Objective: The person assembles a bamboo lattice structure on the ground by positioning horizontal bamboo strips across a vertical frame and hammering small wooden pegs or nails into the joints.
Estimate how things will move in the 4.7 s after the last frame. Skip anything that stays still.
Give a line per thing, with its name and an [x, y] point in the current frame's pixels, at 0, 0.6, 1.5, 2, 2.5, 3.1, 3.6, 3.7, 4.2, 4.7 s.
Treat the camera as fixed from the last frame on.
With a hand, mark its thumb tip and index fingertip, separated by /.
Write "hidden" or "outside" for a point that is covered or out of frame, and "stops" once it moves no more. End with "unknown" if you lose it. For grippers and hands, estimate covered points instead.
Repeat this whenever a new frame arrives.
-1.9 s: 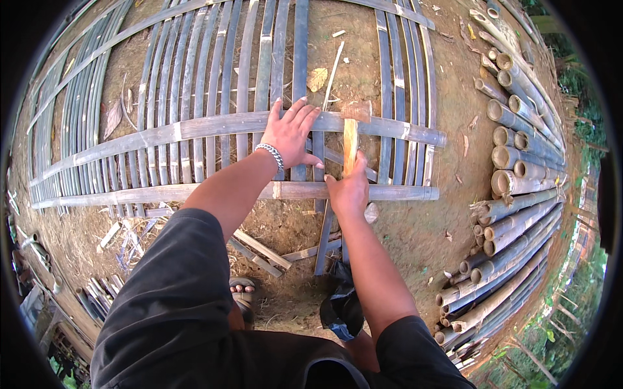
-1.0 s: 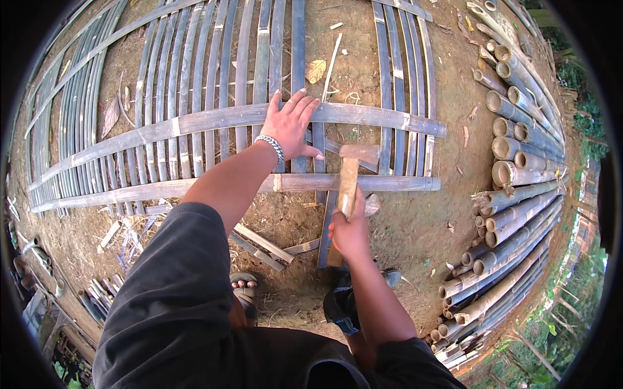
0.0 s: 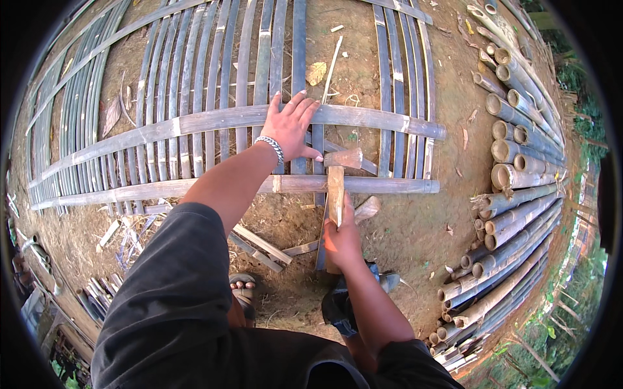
wooden-handled hammer: [336, 182] [337, 124] [342, 127] [359, 142] [366, 152] [349, 125] [356, 110] [362, 123] [359, 131] [357, 121]
left hand: [319, 157]/[314, 100] [319, 157]/[314, 100] [319, 157]/[314, 97] [318, 157]/[314, 102] [311, 200]/[322, 167] stops
right hand: [327, 222]/[345, 196] [345, 172]/[357, 141] [346, 170]/[354, 136] [357, 183]/[371, 151] [358, 191]/[376, 162] [356, 164]/[363, 132] [362, 156]/[368, 120] [363, 159]/[369, 126] [360, 166]/[370, 137] [359, 167]/[370, 135]

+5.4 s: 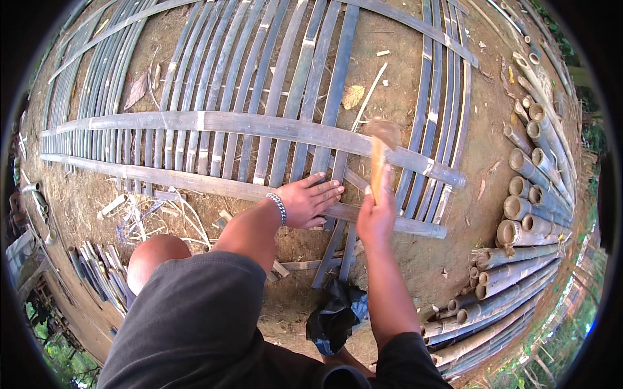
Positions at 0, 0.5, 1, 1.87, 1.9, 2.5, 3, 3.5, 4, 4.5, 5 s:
wooden-handled hammer: [380, 154] [415, 187] [359, 150] [399, 180] [385, 166] [394, 153] [409, 193] [380, 183] [379, 188] [376, 199] [396, 191]
bamboo lattice panel: [274, 94] [274, 94] [274, 94] [274, 94] [274, 94] [274, 94] [274, 94] [277, 92] [273, 96] [271, 110] [270, 91]
right hand: [371, 191]/[389, 167] [373, 193]/[395, 172] [363, 191]/[375, 160] [369, 195]/[387, 171] [366, 196]/[382, 170] [378, 191]/[403, 164] [382, 218]/[404, 205] [376, 218]/[387, 201] [372, 224]/[385, 207] [364, 234]/[378, 219] [373, 219]/[383, 206]

